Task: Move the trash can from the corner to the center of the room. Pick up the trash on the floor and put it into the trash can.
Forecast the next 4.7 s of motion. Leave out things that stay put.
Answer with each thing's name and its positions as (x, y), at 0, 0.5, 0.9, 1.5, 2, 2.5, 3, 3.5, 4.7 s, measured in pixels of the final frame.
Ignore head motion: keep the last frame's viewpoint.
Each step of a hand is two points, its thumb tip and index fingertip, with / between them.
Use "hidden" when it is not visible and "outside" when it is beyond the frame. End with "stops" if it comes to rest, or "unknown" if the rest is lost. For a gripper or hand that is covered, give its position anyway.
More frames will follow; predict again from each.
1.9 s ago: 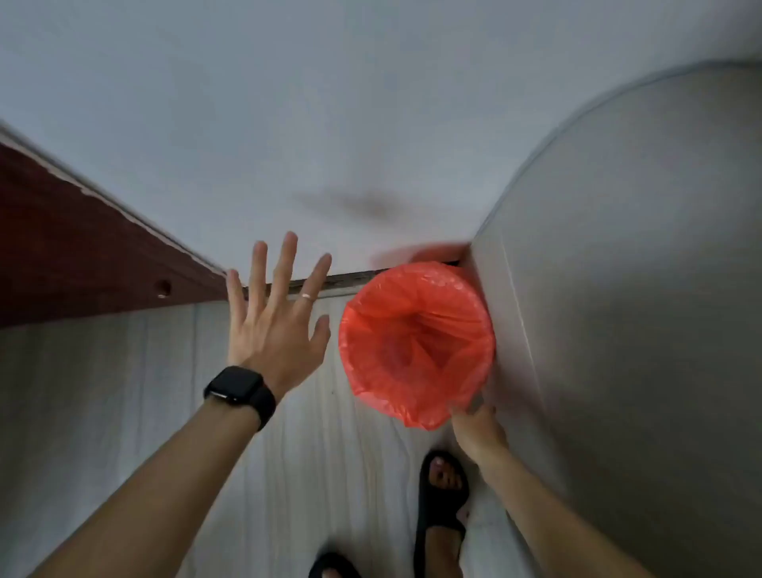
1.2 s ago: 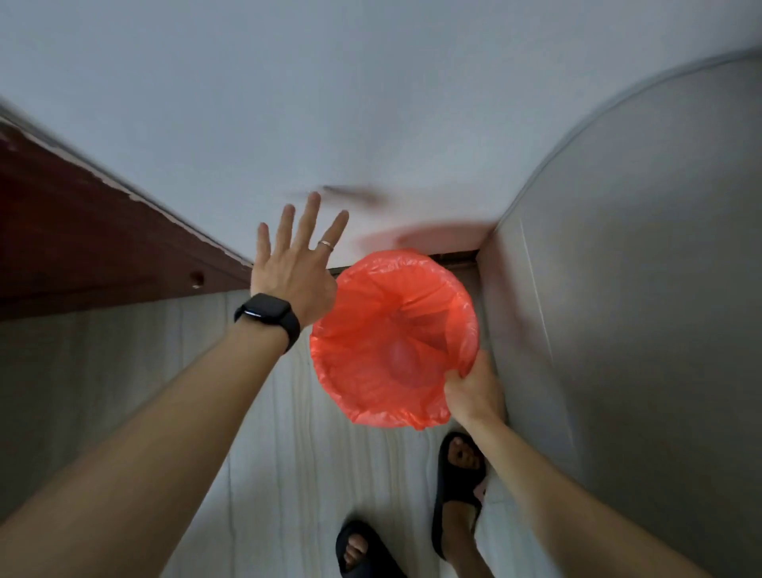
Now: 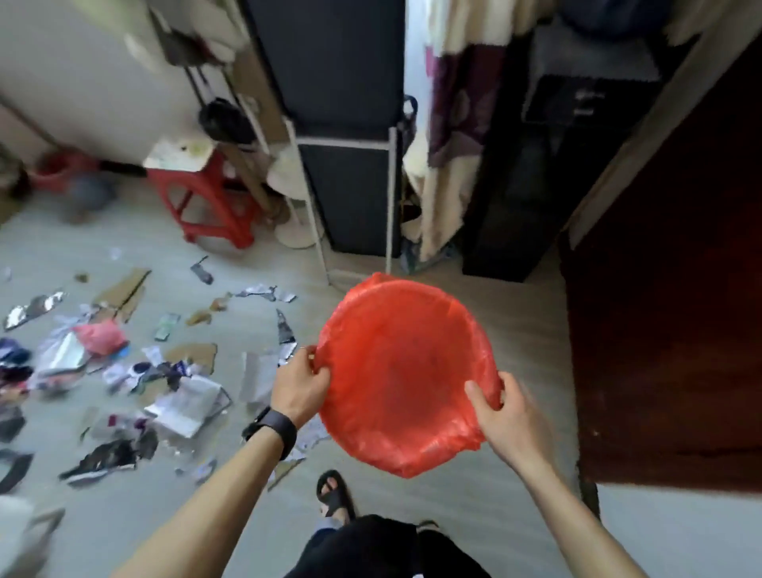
trash can with red liner: (406, 374) (121, 446) outside outside outside outside outside outside outside
left hand: (324, 368)/(327, 354) (17, 505)/(18, 492) outside outside outside outside outside outside outside
right hand: (468, 380)/(482, 387) (196, 418)/(205, 397) outside outside outside outside outside outside outside

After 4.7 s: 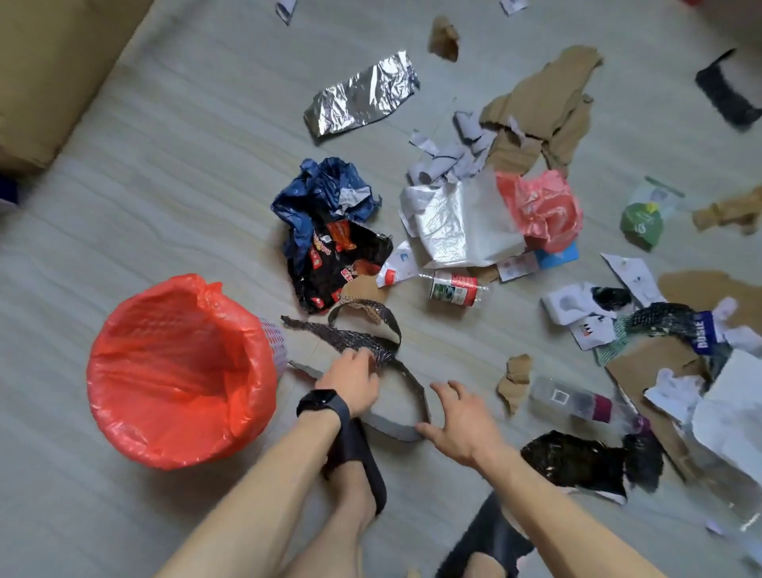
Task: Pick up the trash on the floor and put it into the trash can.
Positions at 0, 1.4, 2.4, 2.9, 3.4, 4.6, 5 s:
black bubble wrap strip: (355, 335) (301, 376) (178, 369) (185, 371) (253, 327) (250, 348) (250, 348)
long black bubble wrap strip: (399, 417) (437, 403) (203, 375) (216, 373) (274, 333) (270, 356) (270, 356)
left hand: (373, 375)/(369, 362) (284, 379)/(283, 358) (167, 385)/(143, 358) (179, 371)/(133, 338) (288, 352)/(284, 317) (509, 404)/(527, 381) (508, 407)/(531, 385)
right hand: (419, 425)/(435, 381) (442, 390)/(423, 339) (197, 382)/(198, 339) (282, 367)/(277, 314) (293, 359)/(287, 310) (602, 432)/(619, 399) (586, 435)/(615, 405)

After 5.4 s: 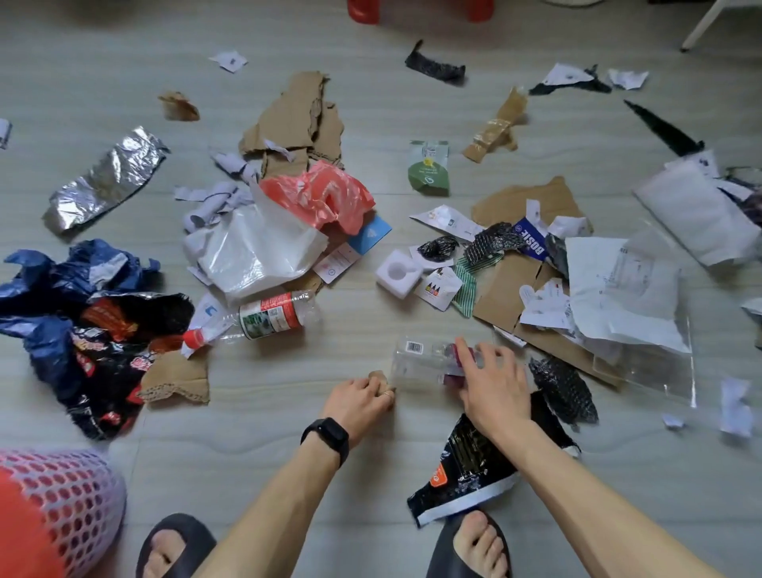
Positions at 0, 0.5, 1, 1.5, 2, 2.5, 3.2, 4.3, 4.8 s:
small brown cardboard scrap: (380, 384) (201, 412) outside hidden hidden hidden hidden hidden hidden
clear bottle with purple label: (435, 364) (394, 366) (169, 327) (204, 308) (359, 306) (205, 95) hidden outside outside
water bottle with red cap and label: (264, 318) (264, 318) (264, 318) (264, 318) (268, 318) outside hidden outside outside
left hand: (365, 416)/(380, 407) (229, 379)/(231, 371) outside outside (239, 336)/(238, 305) outside unknown
right hand: (463, 390)/(463, 338) (386, 409)/(411, 369) (115, 404)/(173, 319) (143, 376)/(203, 307) (342, 333)/(369, 301) unknown

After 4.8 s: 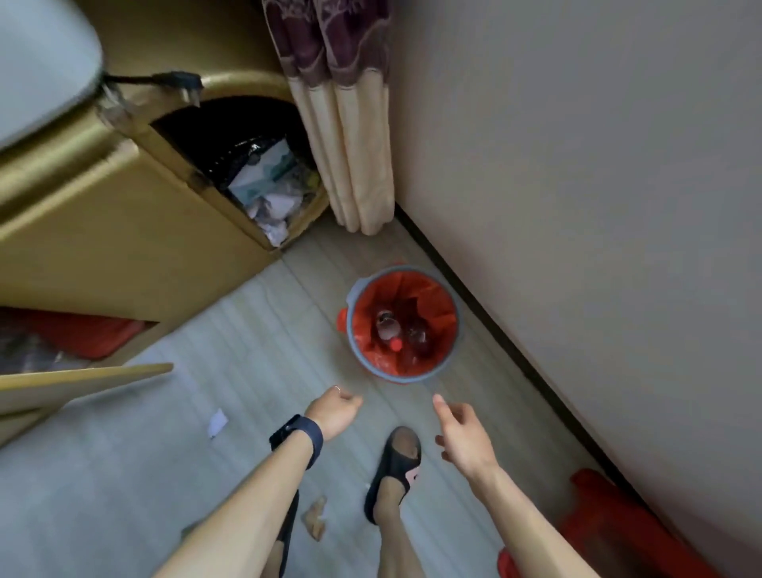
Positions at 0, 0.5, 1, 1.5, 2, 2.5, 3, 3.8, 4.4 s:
left hand: (359, 397)/(352, 402) (301, 428)/(301, 419) outside outside outside outside outside outside outside
right hand: (437, 392)/(445, 407) (403, 438)/(417, 418) outside outside outside outside outside outside outside

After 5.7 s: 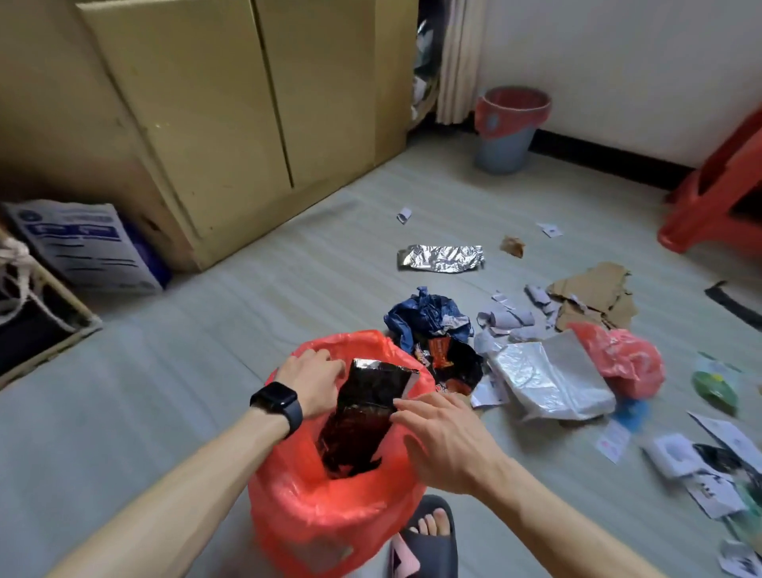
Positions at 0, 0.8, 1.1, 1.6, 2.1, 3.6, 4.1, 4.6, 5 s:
black foil wrapper with white edge: (363, 411) (363, 427) (366, 427) (375, 437) (375, 437) (375, 437) hidden hidden hidden
black and orange snack bag: (450, 362) (450, 362) (450, 362) (450, 362) (453, 375) (355, 348) (333, 421) (351, 443) (350, 442)
white paper scrap with red mark: (489, 391) (489, 391) (489, 391) (488, 394) (486, 397) (440, 375) (389, 428) hidden hidden
left hand: (334, 376)/(340, 369) (376, 449)/(377, 413) (381, 456)/(379, 419) (438, 339)/(439, 335) (463, 367)/(454, 336) (343, 359)/(365, 331) (354, 420)/(363, 398) (388, 445)/(373, 407) (388, 445)/(374, 414)
right hand: (408, 440)/(392, 424) (423, 448)/(416, 425) (424, 450)/(418, 431) (488, 384)/(489, 353) (497, 394)/(494, 375) (456, 370)/(453, 359) (413, 418)/(420, 370) (429, 428)/(426, 371) (418, 419)/(416, 368)

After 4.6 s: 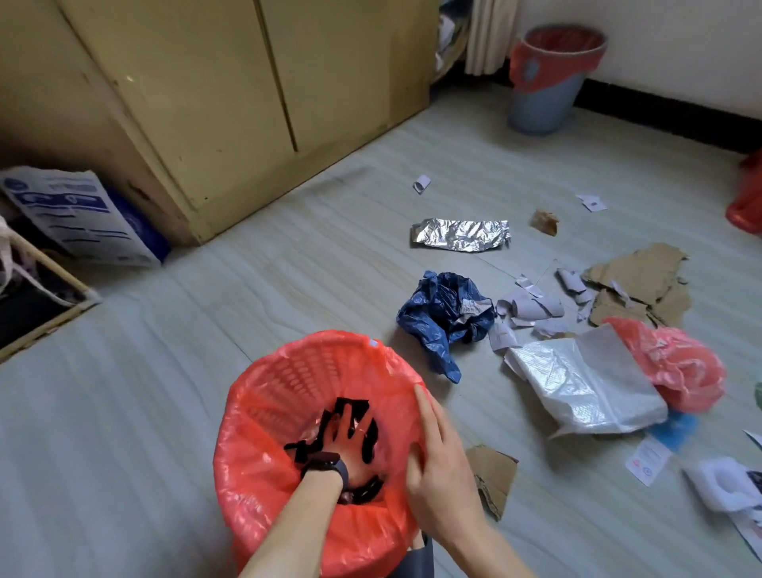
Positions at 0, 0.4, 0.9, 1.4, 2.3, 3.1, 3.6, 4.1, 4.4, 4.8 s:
black and orange snack bag: (339, 447) (339, 446) (338, 464) hidden hidden hidden hidden hidden hidden hidden
blue and white paper tag: (661, 446) (661, 446) (661, 446) (661, 446) (664, 479) (648, 485) (633, 498) (617, 528) (622, 545) (604, 567)
white card with black logo: outside outside outside outside outside outside (726, 573) outside outside outside
left hand: (379, 452)/(367, 406) (380, 452)/(369, 413) (394, 386)/(390, 377) (694, 451)/(675, 428) (621, 520)/(634, 518) (638, 537)/(645, 491) (629, 562)/(651, 513) outside/(622, 535) outside/(635, 515) outside/(599, 570)
right hand: (419, 449)/(418, 384) (405, 439)/(406, 379) (433, 427)/(435, 385) outside outside (751, 551)/(755, 547) outside outside outside outside

